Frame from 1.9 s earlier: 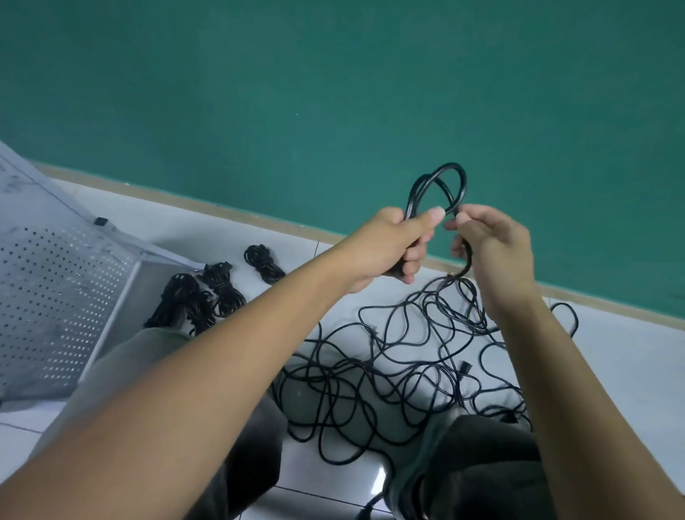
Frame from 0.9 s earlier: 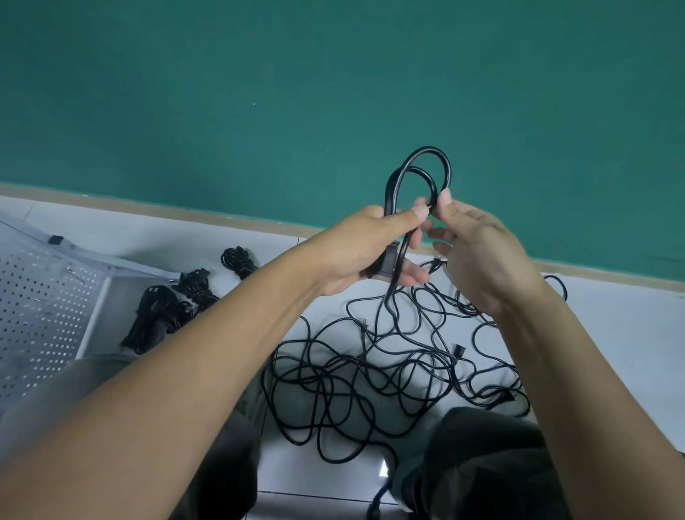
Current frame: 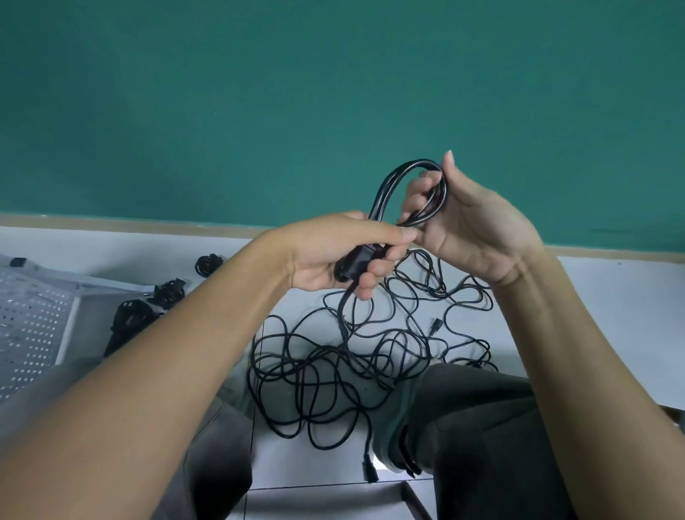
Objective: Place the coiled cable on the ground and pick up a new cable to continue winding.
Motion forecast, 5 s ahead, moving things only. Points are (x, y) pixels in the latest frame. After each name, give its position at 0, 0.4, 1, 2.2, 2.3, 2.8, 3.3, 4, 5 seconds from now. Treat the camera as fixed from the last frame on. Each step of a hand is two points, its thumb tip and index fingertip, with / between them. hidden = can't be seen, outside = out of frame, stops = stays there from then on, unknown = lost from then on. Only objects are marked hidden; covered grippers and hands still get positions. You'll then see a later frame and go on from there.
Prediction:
black power cable: (379, 210) (377, 221) (339, 209) (342, 205) (332, 197) (331, 210) (353, 223) (252, 170) (328, 199)
left hand: (418, 238)/(392, 256) (420, 232)/(412, 250) (357, 166)/(351, 195) (378, 211)/(358, 236) (369, 213)/(354, 225) (363, 215)/(370, 221) (382, 236)/(374, 253) (267, 151)/(274, 174) (369, 210)/(364, 220)
right hand: (439, 155)/(433, 180) (420, 178)/(395, 172) (379, 178)/(334, 215) (361, 224)/(377, 220) (361, 215)/(380, 220) (372, 207)/(371, 205) (387, 185)/(394, 178) (317, 258)/(313, 273) (375, 210)/(377, 216)

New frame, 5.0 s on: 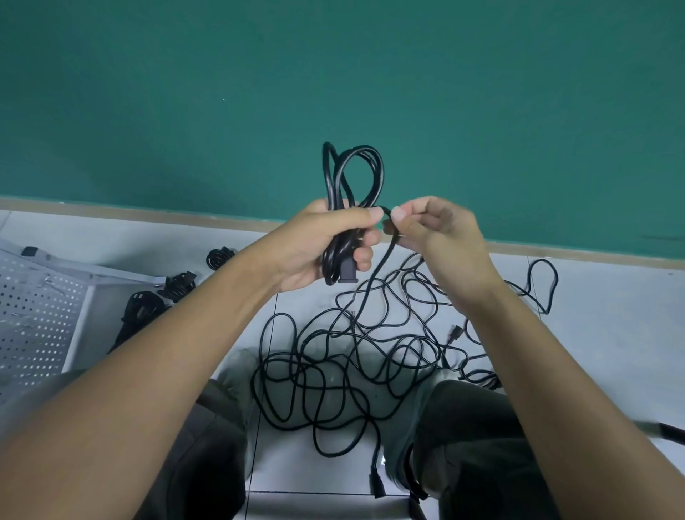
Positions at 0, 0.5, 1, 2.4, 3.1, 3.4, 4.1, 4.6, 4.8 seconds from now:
black power cable: (338, 202) (337, 209) (362, 228) (345, 204) (316, 189) (355, 220) (290, 194) (290, 174) (318, 195)
left hand: (385, 217)/(378, 230) (381, 225)/(367, 234) (399, 243)/(386, 263) (373, 184)/(373, 237) (362, 202)/(346, 208) (390, 240)/(388, 241) (285, 149)/(292, 176) (311, 158)/(310, 192) (346, 185)/(337, 218)
right hand: (393, 215)/(395, 222) (385, 216)/(389, 212) (407, 182)/(406, 179) (383, 212)/(395, 223) (393, 215)/(385, 209) (411, 190)/(404, 178) (354, 215)/(312, 251) (339, 284)/(328, 278) (374, 236)/(356, 220)

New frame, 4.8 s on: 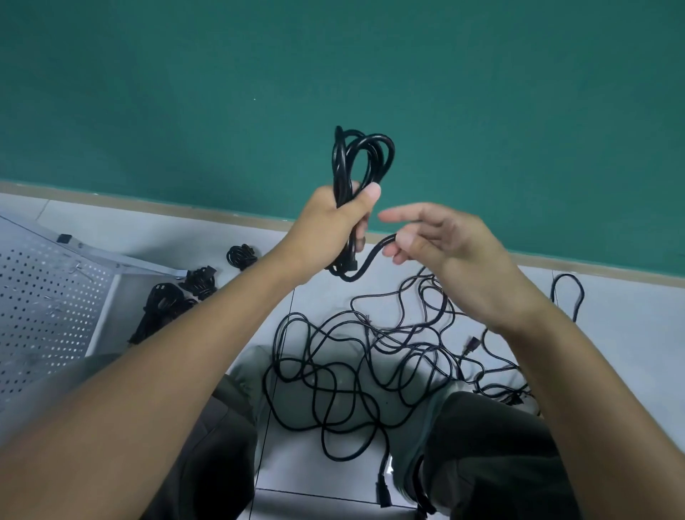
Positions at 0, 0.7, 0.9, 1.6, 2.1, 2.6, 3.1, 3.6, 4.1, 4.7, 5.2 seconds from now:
black power cable: (344, 195) (353, 199) (341, 190) (377, 227) (363, 203) (275, 172) (354, 206) (370, 218) (354, 209) (377, 234) (326, 198)
left hand: (372, 186)/(362, 219) (401, 213)/(382, 224) (389, 192)/(368, 207) (420, 245)/(420, 256) (406, 196)/(390, 223) (305, 144)/(301, 169) (386, 191)/(370, 230) (407, 236)/(390, 245) (392, 211)/(383, 235) (420, 251)/(416, 256) (332, 148)/(336, 175)
right hand: (398, 239)/(381, 222) (419, 215)/(420, 213) (415, 225)/(422, 224) (428, 199)/(424, 199) (417, 205)/(384, 235) (324, 288)/(329, 312) (391, 239)/(400, 221) (410, 220)/(417, 213) (418, 213)/(418, 208) (431, 202)/(441, 188) (388, 218)/(342, 261)

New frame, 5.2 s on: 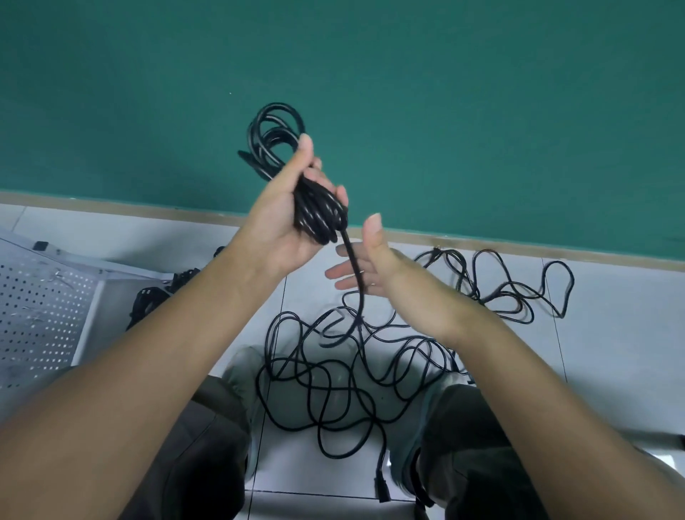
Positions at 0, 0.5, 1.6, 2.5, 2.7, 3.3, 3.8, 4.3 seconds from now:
black power cable: (306, 193) (294, 181) (376, 245) (373, 235) (378, 238) (394, 248) (400, 263) (396, 259)
left hand: (310, 140)/(315, 168) (326, 167)/(321, 192) (412, 285)/(402, 288) (420, 276)/(432, 282) (421, 279)/(427, 272) (426, 283)/(409, 270) (434, 291)/(418, 243) (416, 305)/(410, 284)
right hand: (369, 211)/(327, 257) (332, 301)/(330, 302) (394, 224)/(393, 213) (413, 179)/(397, 177) (417, 175)/(401, 176) (408, 175)/(416, 198) (387, 191)/(410, 215) (393, 193)/(418, 211)

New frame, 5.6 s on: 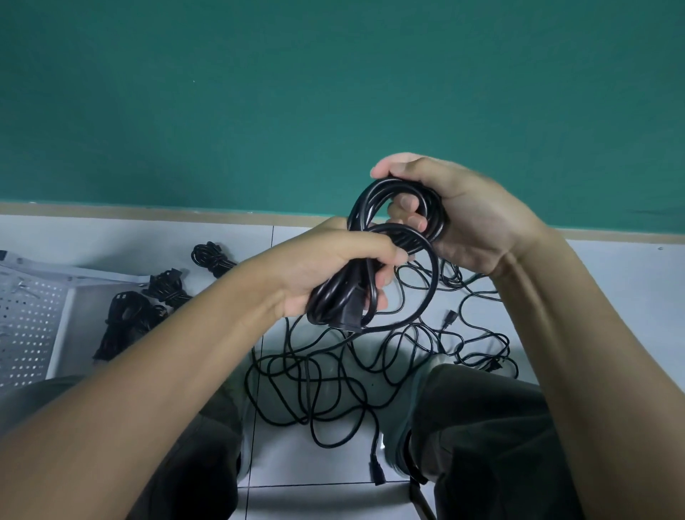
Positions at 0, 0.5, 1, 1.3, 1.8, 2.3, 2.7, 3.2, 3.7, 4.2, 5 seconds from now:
black power cable: (364, 227) (370, 278) (351, 210) (299, 193) (257, 176) (295, 189) (313, 185) (322, 208) (329, 195) (332, 201) (353, 247)
left hand: (408, 267)/(396, 269) (431, 270)/(422, 275) (406, 207)/(391, 233) (330, 136)/(320, 175) (255, 121)/(265, 153) (315, 134)/(312, 183) (357, 161)/(343, 210) (359, 166)/(350, 204) (374, 186)/(378, 221) (382, 204)/(388, 223) (392, 284)/(389, 275)
right hand: (387, 171)/(370, 178) (394, 122)/(370, 211) (424, 133)/(357, 193) (386, 179)/(335, 206) (305, 254)/(293, 265) (375, 191)/(360, 170) (375, 188)/(387, 186) (366, 191)/(360, 217) (361, 192)/(359, 210) (375, 186)/(376, 214) (381, 189)/(351, 185)

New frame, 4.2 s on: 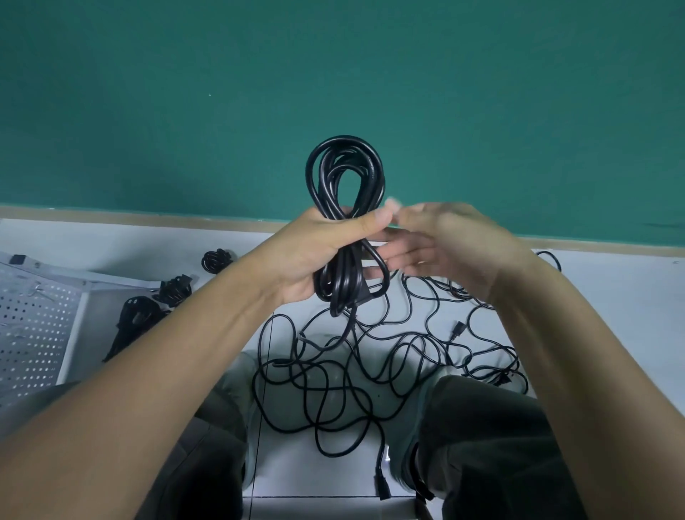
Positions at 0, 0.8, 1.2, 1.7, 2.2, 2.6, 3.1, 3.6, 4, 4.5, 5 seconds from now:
black power cable: (342, 214) (363, 260) (384, 256) (383, 259) (379, 254) (384, 260) (343, 240) (262, 194) (255, 162) (317, 200) (329, 215)
left hand: (393, 219)/(397, 237) (401, 297)/(398, 288) (435, 289)/(394, 202) (392, 286)/(386, 272) (408, 300)/(400, 272) (409, 301)/(416, 282) (389, 209)/(366, 237) (250, 133)/(249, 165) (284, 140)/(267, 160) (366, 186)/(340, 212) (380, 230)/(359, 237)
right hand: (385, 200)/(385, 227) (391, 203)/(362, 199) (390, 195)/(369, 188) (381, 203)/(366, 213) (378, 209)/(362, 226) (378, 200)/(367, 230) (407, 179)/(340, 235) (338, 237)/(291, 263) (312, 287)/(296, 266) (338, 238)/(372, 243) (363, 229)/(378, 240)

